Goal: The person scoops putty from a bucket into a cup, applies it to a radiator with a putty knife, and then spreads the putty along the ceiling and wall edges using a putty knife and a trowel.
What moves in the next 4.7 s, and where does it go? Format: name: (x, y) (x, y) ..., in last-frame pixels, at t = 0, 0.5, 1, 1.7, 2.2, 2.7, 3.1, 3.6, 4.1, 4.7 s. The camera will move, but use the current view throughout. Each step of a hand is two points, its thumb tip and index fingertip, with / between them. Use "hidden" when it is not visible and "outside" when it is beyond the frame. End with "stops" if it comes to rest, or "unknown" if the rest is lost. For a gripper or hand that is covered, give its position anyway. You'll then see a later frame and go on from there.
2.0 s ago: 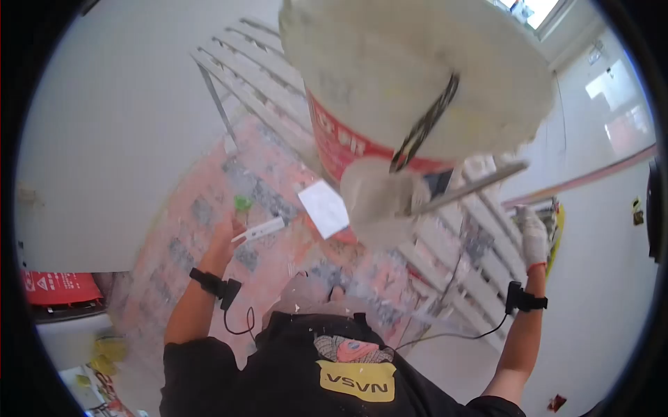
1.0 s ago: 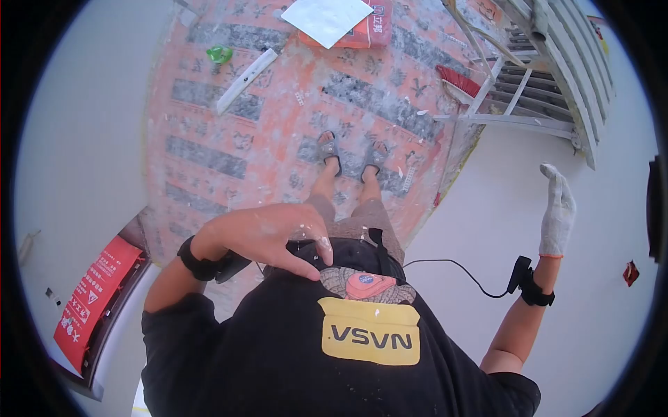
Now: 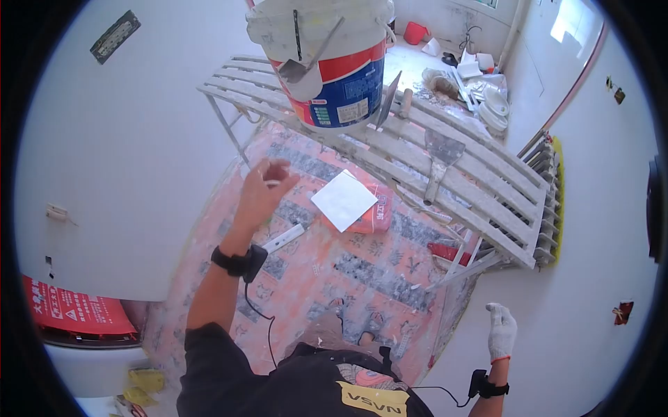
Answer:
small thin-handled metal scoop: (316, 52) (316, 52) (316, 52) (309, 53) (330, 51) (299, 36) (288, 48) (302, 60) (297, 60) (272, 54)
left hand: (297, 179)/(286, 167) (318, 97)/(284, 71) (312, 93)/(285, 70) (307, 93)/(285, 63) (313, 96)/(291, 68) (308, 96)/(287, 67) (311, 95)/(290, 66) (313, 94)/(299, 63) (319, 96)/(303, 64) (323, 101)/(303, 67)
right hand: (496, 308)/(491, 308) (487, 302)/(483, 301) (354, 57)/(364, 75) (320, 21)/(321, 34) (347, 22)/(343, 33) (310, 2)/(316, 16) (291, 15)/(306, 20) (299, 42)/(312, 43) (300, 45)/(305, 43) (377, 104)/(381, 111)

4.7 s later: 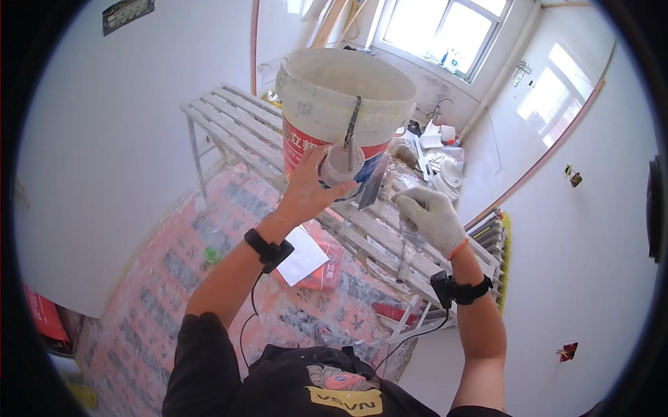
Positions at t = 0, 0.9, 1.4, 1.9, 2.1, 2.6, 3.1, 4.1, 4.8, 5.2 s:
small plastic cup with black hook: (340, 167) (317, 159) (314, 161) (320, 159) (324, 163) (326, 161) (332, 163) (331, 159) (333, 162) (333, 165)
small thin-handled metal scoop: (351, 154) (351, 154) (351, 154) (332, 131) hidden hidden hidden hidden (338, 147) (344, 154)
left hand: (350, 187)/(335, 146) (322, 179)/(324, 143) (322, 184)/(320, 145) (329, 185)/(325, 149) (334, 185)/(326, 147) (338, 184)/(332, 147) (348, 183)/(338, 136) (350, 181)/(341, 133) (345, 186)/(336, 143) (348, 188)/(338, 144)
right hand: (401, 201)/(398, 204) (369, 114)/(367, 93) (349, 100)/(346, 95) (346, 110)/(346, 90) (345, 114)/(346, 94) (341, 143)/(339, 132) (341, 137)/(343, 129) (337, 138)/(340, 131) (345, 138)/(345, 132) (347, 137)/(347, 129)

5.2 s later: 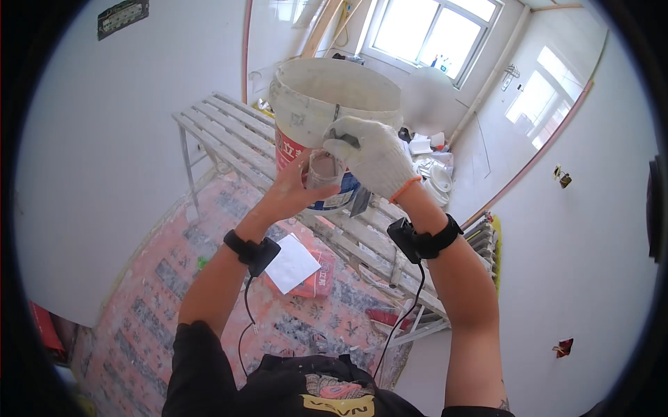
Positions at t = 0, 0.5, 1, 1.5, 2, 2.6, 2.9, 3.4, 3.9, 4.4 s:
small plastic cup with black hook: (324, 170) (320, 171) (326, 161) (331, 147) (355, 185) (404, 274) (428, 293) (509, 284) (507, 287) (491, 298)
small thin-handled metal scoop: (334, 160) (333, 149) (332, 139) (346, 123) (373, 163) (417, 265) (441, 287) (518, 279) (517, 283) (502, 297)
left hand: (338, 192)/(328, 150) (337, 190)/(336, 154) (336, 182)/(336, 148) (335, 166)/(336, 134) (368, 210)/(367, 166) (409, 301)/(413, 255) (430, 315)/(432, 273) (487, 303)/(494, 268) (385, 277)/(378, 259) (304, 300)/(279, 289)
right hand: (336, 142)/(337, 135) (338, 148)/(340, 136) (349, 165)/(353, 144) (357, 158)/(366, 130) (379, 203)/(391, 169) (405, 291)/(428, 255) (426, 306)/(444, 280) (510, 291)/(521, 271) (507, 287)/(516, 282) (492, 297)/(502, 295)

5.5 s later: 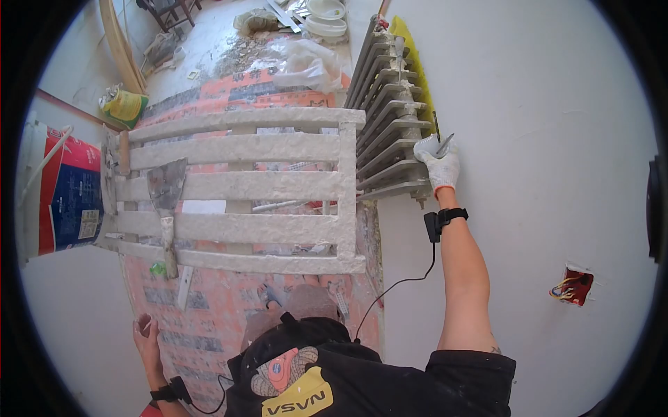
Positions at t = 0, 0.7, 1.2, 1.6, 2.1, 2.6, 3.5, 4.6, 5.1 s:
white slatted folding work bench: (151, 190) (151, 190) (151, 190) (151, 190) (151, 190) (151, 190) (142, 185) (173, 199) (177, 205)
left hand: (153, 320)/(145, 313) (156, 321)/(146, 313) (158, 317)/(151, 308) (157, 334)/(152, 323) (166, 366)/(165, 359) (145, 361)/(146, 355) (73, 237)/(82, 232) (90, 245)/(101, 236) (94, 259)/(106, 252)
right hand: (420, 152)/(443, 138) (430, 166)/(459, 153) (424, 205)/(428, 199) (391, 265)/(394, 258) (255, 345)/(257, 331) (155, 260)/(167, 244) (170, 112)/(209, 106) (190, 106)/(234, 105) (186, 110)/(229, 111)

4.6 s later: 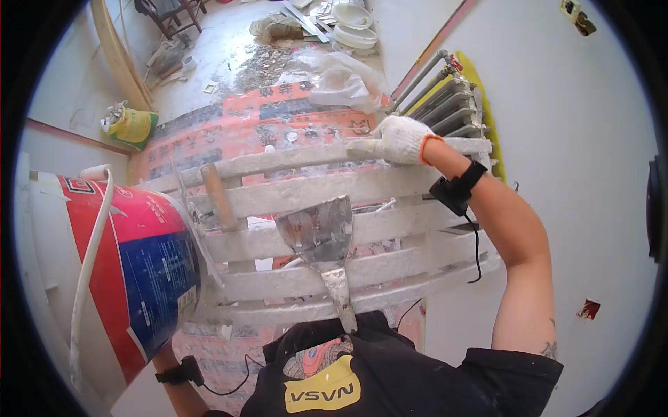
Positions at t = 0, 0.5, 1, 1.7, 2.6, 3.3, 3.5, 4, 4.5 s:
wide metal putty knife: (326, 253) (326, 253) (326, 253) (271, 385) (148, 354) (128, 363) (128, 364) (127, 358) (88, 327)
white slatted folding work bench: (245, 240) (247, 246) (106, 250) stops
left hand: (142, 306)/(154, 292) (152, 323)/(164, 310) (146, 345)/(160, 333) outside outside (116, 382)/(121, 382) (110, 378)/(115, 378) (92, 352)/(97, 352) (53, 291)/(59, 289)
right hand: (350, 149)/(387, 153) (346, 154)/(384, 160) (387, 249)/(411, 227) outside (148, 375)/(153, 371) (131, 382)/(133, 383) (131, 382)/(134, 384) (131, 376)/(135, 377) (91, 349)/(93, 350)

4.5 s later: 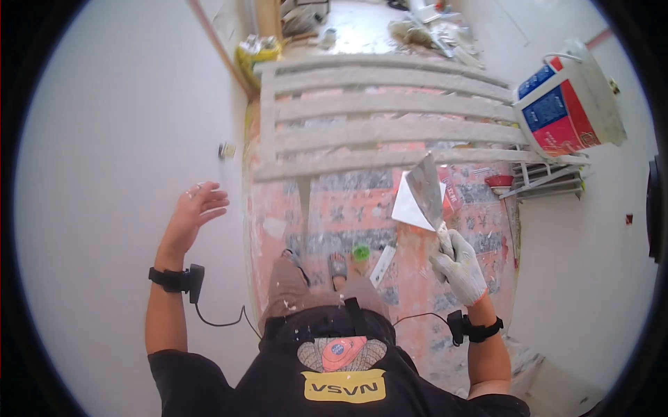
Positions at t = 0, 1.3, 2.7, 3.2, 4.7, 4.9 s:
wide metal putty knife: (432, 206) (404, 112) (397, 114) (527, 279) (604, 283) (610, 238)
white slatted folding work bench: (449, 117) (436, 116) (461, 98) (436, 89) stops
left hand: (206, 183)/(216, 187) (277, 148)/(278, 152) (284, 103)/(276, 111) (264, 100)/(254, 103) (580, 192)/(570, 191) (571, 171)/(555, 172)
right hand: (432, 256)/(439, 254) (392, 138)/(400, 134) (402, 146)/(406, 152) (496, 328)/(498, 311) (598, 296)/(595, 296) (606, 252)/(604, 252)

